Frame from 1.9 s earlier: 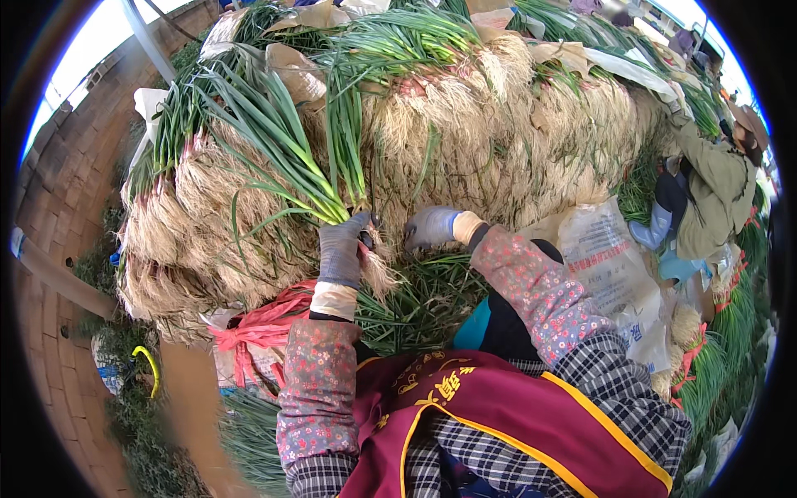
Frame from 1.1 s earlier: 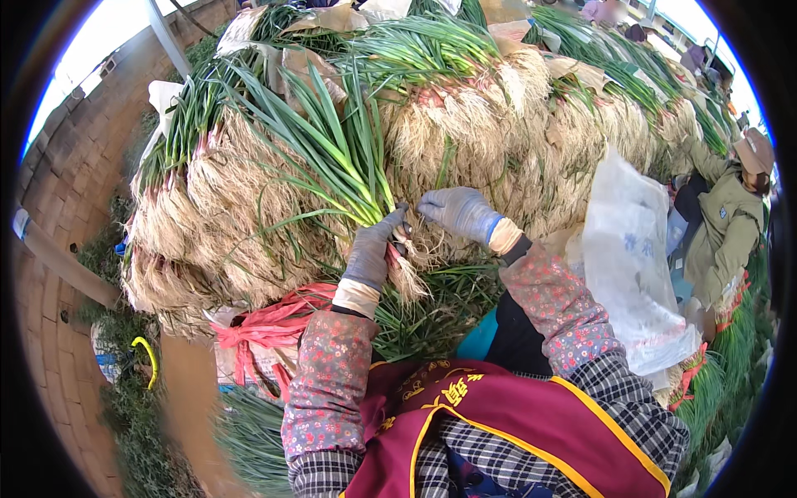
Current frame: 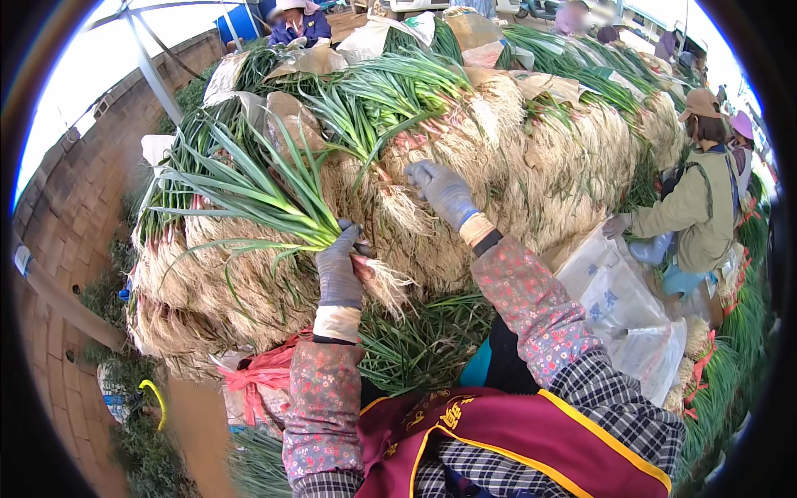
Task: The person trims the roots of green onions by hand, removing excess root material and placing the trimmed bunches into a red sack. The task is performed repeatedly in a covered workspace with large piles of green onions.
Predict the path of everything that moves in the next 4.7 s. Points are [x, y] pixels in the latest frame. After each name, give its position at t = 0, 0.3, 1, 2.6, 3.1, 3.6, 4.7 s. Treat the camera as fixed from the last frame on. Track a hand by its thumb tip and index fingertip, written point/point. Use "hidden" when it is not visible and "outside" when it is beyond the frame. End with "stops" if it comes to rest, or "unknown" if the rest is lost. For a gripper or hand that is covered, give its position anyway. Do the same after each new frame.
large bunch of green onions: [301, 218] [297, 213] [288, 235] [303, 238] [298, 250] [315, 253] [310, 268]
left hand: [357, 226]/[351, 224] [350, 217]/[352, 224] [334, 243]/[331, 255] [350, 252]/[356, 247] [345, 265]/[352, 258] [362, 267]/[363, 278] [358, 286]/[363, 288]
right hand: [408, 175]/[406, 175] [371, 186]/[370, 183] [346, 221]/[354, 207] [409, 278]/[405, 271] [379, 198]/[372, 202] [388, 186]/[388, 192] [383, 212]/[378, 214]

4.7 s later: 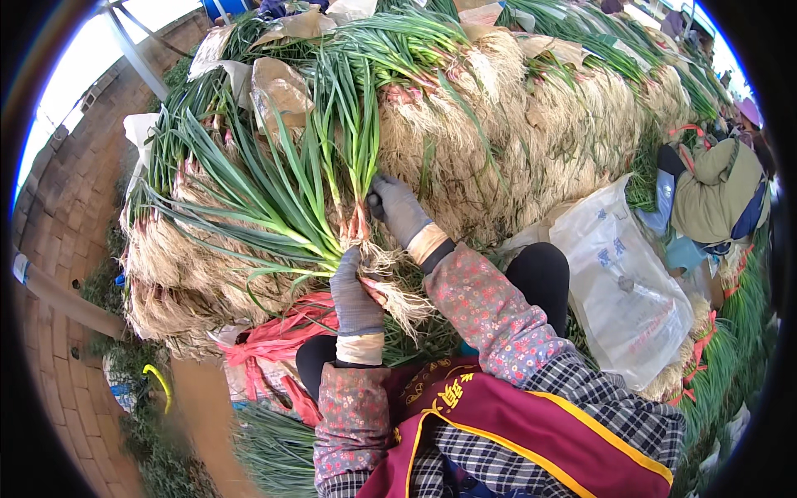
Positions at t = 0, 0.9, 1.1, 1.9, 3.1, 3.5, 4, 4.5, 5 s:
large bunch of green onions: [303, 232] [301, 236] [298, 238] [294, 240] [353, 205] [357, 206] [336, 211] [328, 148] [326, 143]
left hand: [353, 249]/[360, 251] [355, 250]/[359, 259] [348, 254]/[352, 267] [348, 255]/[349, 265] [408, 233]/[415, 242] [425, 223]/[434, 236] [397, 217]/[403, 195] [390, 149]/[388, 163] [384, 142]/[392, 149]
right hand: [380, 170]/[374, 172] [379, 178]/[376, 188] [415, 185]/[412, 191] [431, 156]/[426, 167] [398, 206]/[409, 199] [439, 193]/[436, 197] [441, 100]/[437, 102] [420, 71]/[421, 70] [390, 103]/[394, 114]

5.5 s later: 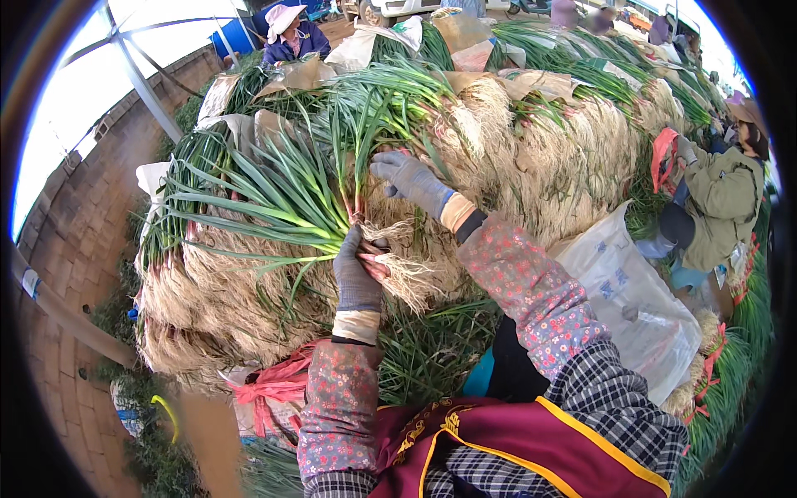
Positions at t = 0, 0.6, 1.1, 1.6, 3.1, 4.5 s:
large bunch of green onions: [311, 224] [298, 244] [313, 251] [317, 253] [306, 272] [320, 271]
left hand: [352, 223]/[362, 228] [342, 248]/[347, 262] [365, 259]/[367, 270] [370, 264]/[368, 270] [339, 287]/[352, 269] [360, 292]/[367, 290]
right hand: [371, 171]/[370, 170] [391, 243]/[395, 244] [363, 205]/[377, 210] [357, 208]/[367, 209] [405, 272]/[413, 270] [429, 225]/[433, 224]

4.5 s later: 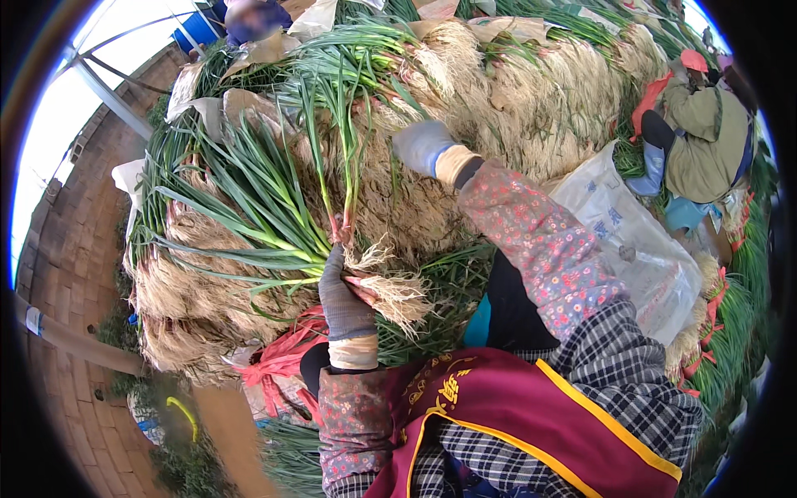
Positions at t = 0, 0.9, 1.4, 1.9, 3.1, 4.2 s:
large bunch of green onions: [293, 237] [322, 213] [92, 303] [239, 492] hidden hidden
small bunch of green onions: hidden hidden hidden hidden [355, 85] [314, 103]
left hand: [335, 251]/[343, 249] [379, 208]/[378, 193] [105, 228]/[111, 197] [264, 474]/[263, 467] [254, 407]/[251, 402] [348, 137]/[332, 144]
right hand: [399, 175]/[403, 173] [456, 153]/[412, 155] [392, 333]/[391, 329] [437, 334]/[441, 322] [367, 104]/[380, 96] [350, 101]/[348, 111]

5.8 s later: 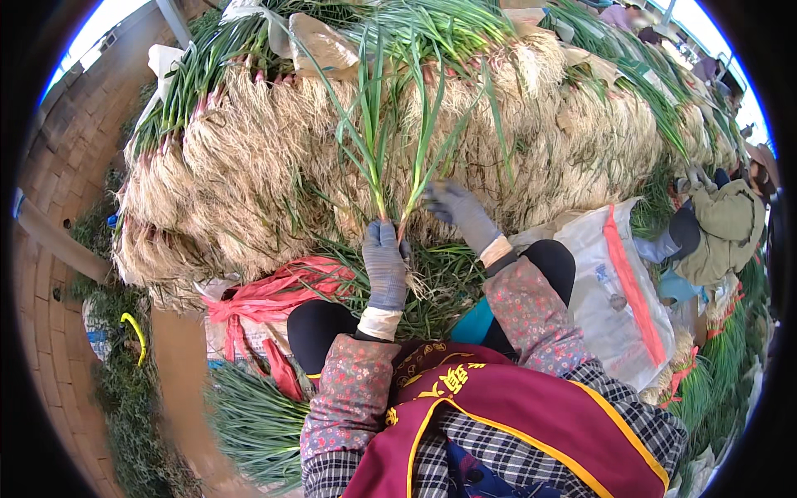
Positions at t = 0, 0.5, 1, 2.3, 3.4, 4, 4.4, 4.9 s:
small bunch of green onions: [392, 181] [377, 193] [441, 208] hidden hidden hidden hidden hidden
bundle of red plastic strips: [264, 299] [264, 299] [264, 299] [200, 292] [221, 328] [213, 344] [180, 345] [180, 345]
folded beige woven sack: [249, 340] [249, 340] [249, 340] [236, 334] [213, 388] [240, 345] [256, 346] [256, 352]
left hand: [383, 221]/[394, 230] [385, 229]/[395, 235] [261, 285]/[264, 279] [263, 316]/[261, 309] [225, 390]/[213, 385] [237, 337]/[231, 326] [258, 315]/[257, 311] [212, 343]/[202, 351]
right hand: [432, 195]/[422, 191] [422, 200]/[414, 199] [433, 264]/[443, 258] [246, 276]/[248, 263] [171, 325]/[175, 316] [264, 341]/[253, 330] [294, 307]/[288, 304] [276, 333]/[279, 329]

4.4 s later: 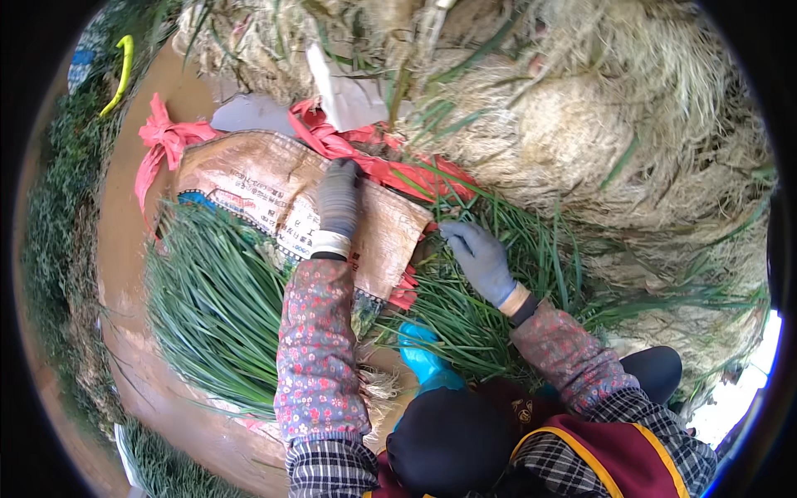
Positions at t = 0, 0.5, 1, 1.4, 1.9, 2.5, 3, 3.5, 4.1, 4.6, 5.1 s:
small bunch of green onions: hidden hidden hidden hidden [639, 349] [570, 262] [660, 370] hidden [722, 297] [707, 316] [703, 297]
folded beige woven sack: [299, 205] [290, 212] [305, 218] [306, 203] [297, 196] [293, 189] stops
left hand: [351, 177]/[354, 168] [230, 163]/[203, 164] [236, 154]/[227, 160] [280, 152]/[251, 142] [458, 237]/[454, 216] [615, 395]/[615, 387] [575, 441]/[574, 432] [661, 437]/[659, 431] [693, 363]/[688, 360] [678, 383]/[676, 366] [659, 354]/[656, 351]
right hand: [448, 240]/[442, 227] [385, 253]/[384, 237] [403, 267]/[403, 253] [446, 280]/[445, 243] [591, 395]/[595, 376] [556, 324]/[561, 311] [659, 410]/[658, 398] unknown

